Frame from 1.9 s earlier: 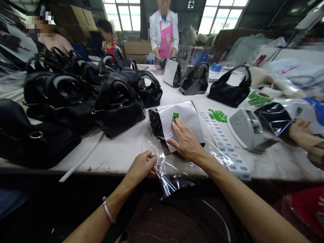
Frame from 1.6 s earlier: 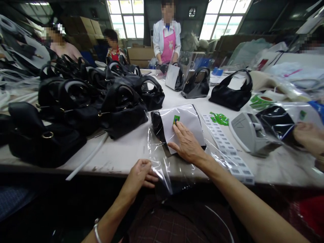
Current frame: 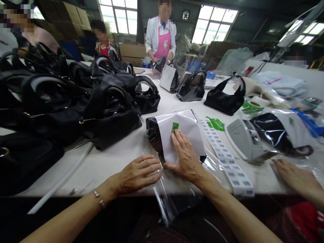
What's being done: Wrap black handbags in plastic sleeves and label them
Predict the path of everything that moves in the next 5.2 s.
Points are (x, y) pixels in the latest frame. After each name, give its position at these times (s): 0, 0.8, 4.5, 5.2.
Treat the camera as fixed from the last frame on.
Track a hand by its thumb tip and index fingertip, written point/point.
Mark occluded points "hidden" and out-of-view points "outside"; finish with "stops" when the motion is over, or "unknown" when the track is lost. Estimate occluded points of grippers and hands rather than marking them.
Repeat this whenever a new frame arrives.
left hand: (154, 179)/(164, 180) (173, 144)/(172, 148) stops
right hand: (167, 162)/(171, 134) (169, 160)/(176, 134) (249, 152)/(249, 155) (184, 141)/(185, 136)

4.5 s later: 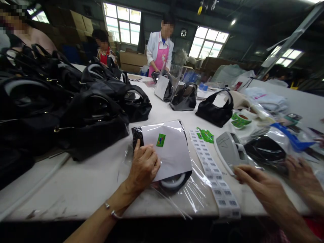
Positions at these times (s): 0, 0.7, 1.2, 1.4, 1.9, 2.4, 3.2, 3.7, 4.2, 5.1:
left hand: (157, 157)/(157, 160) (158, 158)/(156, 162) (156, 156)/(156, 144) (153, 156)/(140, 134) (148, 143)/(151, 120) (150, 144)/(148, 142) (152, 148)/(150, 148) (157, 171)/(164, 162) (161, 173)/(164, 162) (161, 174)/(164, 163)
right hand: (232, 170)/(233, 172) (169, 155)/(171, 149) (187, 132)/(195, 118) (180, 120)/(177, 119) (193, 142)/(190, 141) (159, 157)/(161, 131) (164, 153)/(165, 129) (201, 193)/(182, 187) (191, 220)/(179, 221) (183, 233)/(174, 229)

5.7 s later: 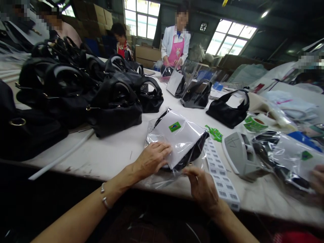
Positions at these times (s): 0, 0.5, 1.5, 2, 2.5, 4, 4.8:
left hand: (167, 162)/(174, 151) (165, 145)/(168, 152) (166, 176)/(167, 181) unknown

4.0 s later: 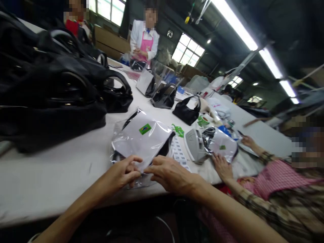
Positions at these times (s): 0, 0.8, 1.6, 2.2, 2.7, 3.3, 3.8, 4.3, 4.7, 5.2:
left hand: (144, 171)/(145, 163) (144, 172)/(145, 176) (139, 175)/(140, 179) (135, 166)/(136, 161) (134, 164)/(141, 159) (132, 165)/(146, 157) (132, 166)/(144, 157) (134, 165)/(145, 156) (128, 164)/(143, 156) (130, 162)/(143, 155)
right hand: (152, 179)/(144, 175) (152, 183)/(144, 171) (152, 162)/(151, 163) (148, 153)/(149, 152) (148, 150)/(149, 147) (162, 161)/(163, 164) (161, 158)/(161, 161) (147, 160)/(144, 155) (198, 151)/(196, 146) (212, 146)/(210, 151)

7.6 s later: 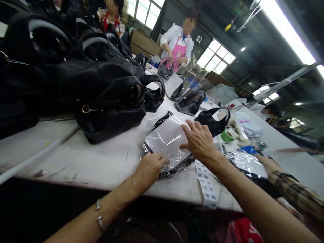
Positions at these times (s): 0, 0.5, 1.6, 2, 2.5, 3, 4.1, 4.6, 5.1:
black handbag in clear plastic sleeve with white paper: (171, 142) (170, 144) (175, 146) (177, 149) (177, 154) (175, 154) (174, 153) stops
left hand: (160, 163)/(169, 163) (144, 167)/(147, 164) (141, 172)/(140, 157) (149, 189)/(154, 170) (156, 200)/(157, 204) (161, 202)/(156, 211) (161, 206)/(153, 212) unknown
right hand: (180, 147)/(181, 129) (178, 151)/(188, 131) (153, 186)/(147, 172) (160, 196)/(155, 182) (170, 209)/(168, 198) (165, 206)/(160, 204) (164, 209)/(155, 210) unknown

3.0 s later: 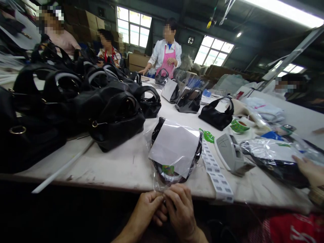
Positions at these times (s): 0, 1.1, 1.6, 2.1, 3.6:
right hand: (170, 196)/(164, 195) (171, 201)/(166, 204) unknown

